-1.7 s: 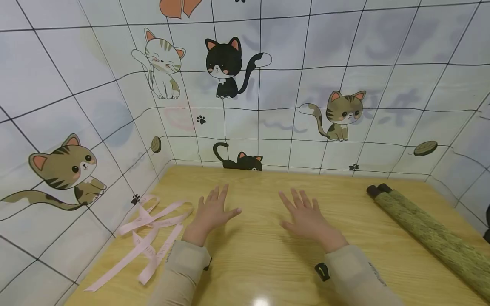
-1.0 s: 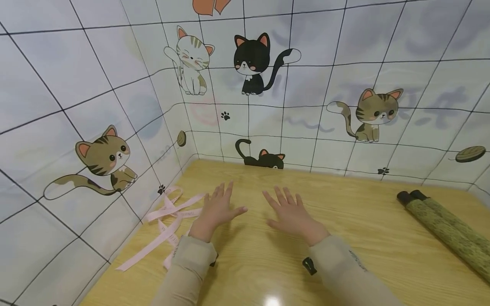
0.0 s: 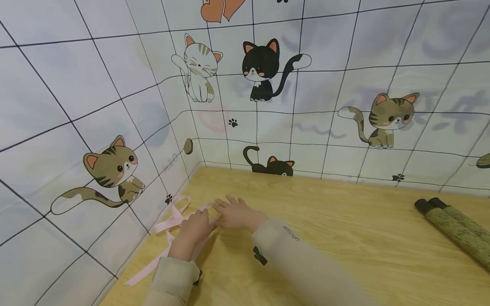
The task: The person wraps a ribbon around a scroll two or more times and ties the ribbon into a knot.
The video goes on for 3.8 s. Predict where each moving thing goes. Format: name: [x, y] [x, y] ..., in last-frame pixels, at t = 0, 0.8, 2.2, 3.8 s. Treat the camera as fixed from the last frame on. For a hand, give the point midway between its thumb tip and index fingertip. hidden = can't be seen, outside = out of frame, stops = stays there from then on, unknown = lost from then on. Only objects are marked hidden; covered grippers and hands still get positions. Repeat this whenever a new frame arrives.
pink printed ribbon: [173, 226] [210, 222] [258, 226] [311, 232]
left hand: [216, 218] [216, 230] [240, 229] [210, 224]
right hand: [218, 215] [218, 232] [278, 225] [425, 244]

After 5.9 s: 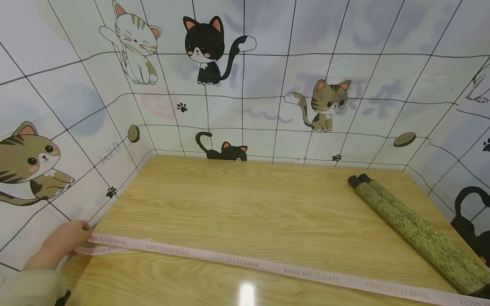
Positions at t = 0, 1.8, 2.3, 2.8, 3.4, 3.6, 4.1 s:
pink printed ribbon: hidden [271, 263] [281, 271] stops

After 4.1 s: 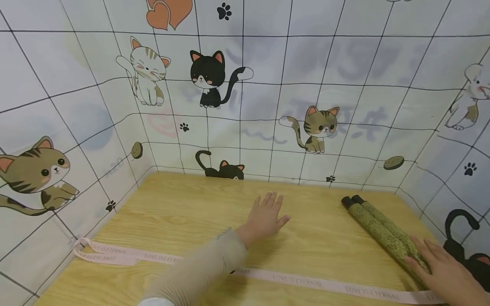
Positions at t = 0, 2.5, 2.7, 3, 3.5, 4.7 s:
green patterned rolled scroll: [397, 242] [398, 248] [390, 243] [377, 229] [364, 206] [358, 171]
left hand: [289, 207] [402, 259] [396, 253] [384, 240] [373, 219] [355, 188]

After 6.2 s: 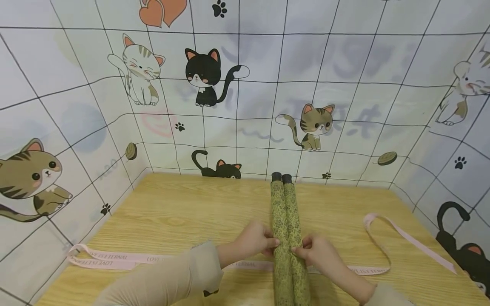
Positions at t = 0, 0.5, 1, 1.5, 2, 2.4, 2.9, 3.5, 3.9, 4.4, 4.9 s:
pink printed ribbon: [264, 266] [264, 266] [264, 266] [266, 263] [266, 261] [263, 252] [262, 249] [260, 247] [260, 242] [261, 231] [265, 218]
green patterned rolled scroll: [287, 244] [284, 253] stops
left hand: [282, 246] [278, 260] [265, 258] [266, 262] [265, 253] [264, 251] [240, 230] [231, 203] [235, 189] [244, 166] [274, 160]
right hand: [300, 249] [296, 264] [309, 262] [309, 268] [306, 259] [307, 259] [333, 247] [358, 229] [358, 208] [346, 179] [324, 154]

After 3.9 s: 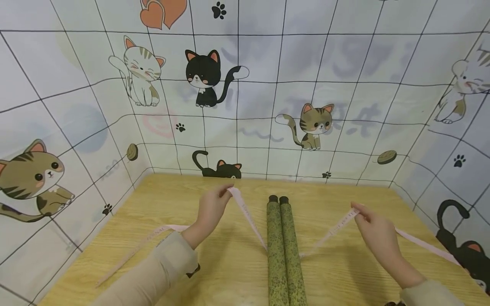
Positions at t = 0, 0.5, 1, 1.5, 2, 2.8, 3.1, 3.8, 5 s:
pink printed ribbon: [260, 241] [261, 230] [265, 216] [295, 182] [301, 188] [295, 188] [296, 190] [299, 188] [297, 195]
left hand: [236, 188] [244, 165] [274, 159] [310, 157] [313, 159] [303, 156] [292, 163] [304, 172] [291, 192]
right hand: [358, 206] [345, 178] [323, 152] [316, 138] [323, 143] [299, 175] [304, 177] [312, 178] [313, 181]

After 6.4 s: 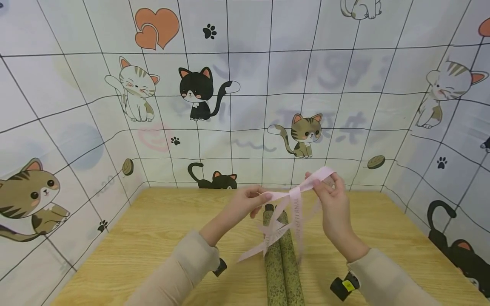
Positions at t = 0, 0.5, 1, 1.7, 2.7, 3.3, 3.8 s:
pink printed ribbon: [294, 197] [275, 196] [279, 208] [277, 241] [280, 252] stops
left hand: [274, 198] [253, 193] [229, 193] [187, 218] [179, 236] [237, 237] [265, 256]
right hand: [321, 174] [347, 168] [370, 182] [399, 224] [414, 259] [340, 236] [303, 246]

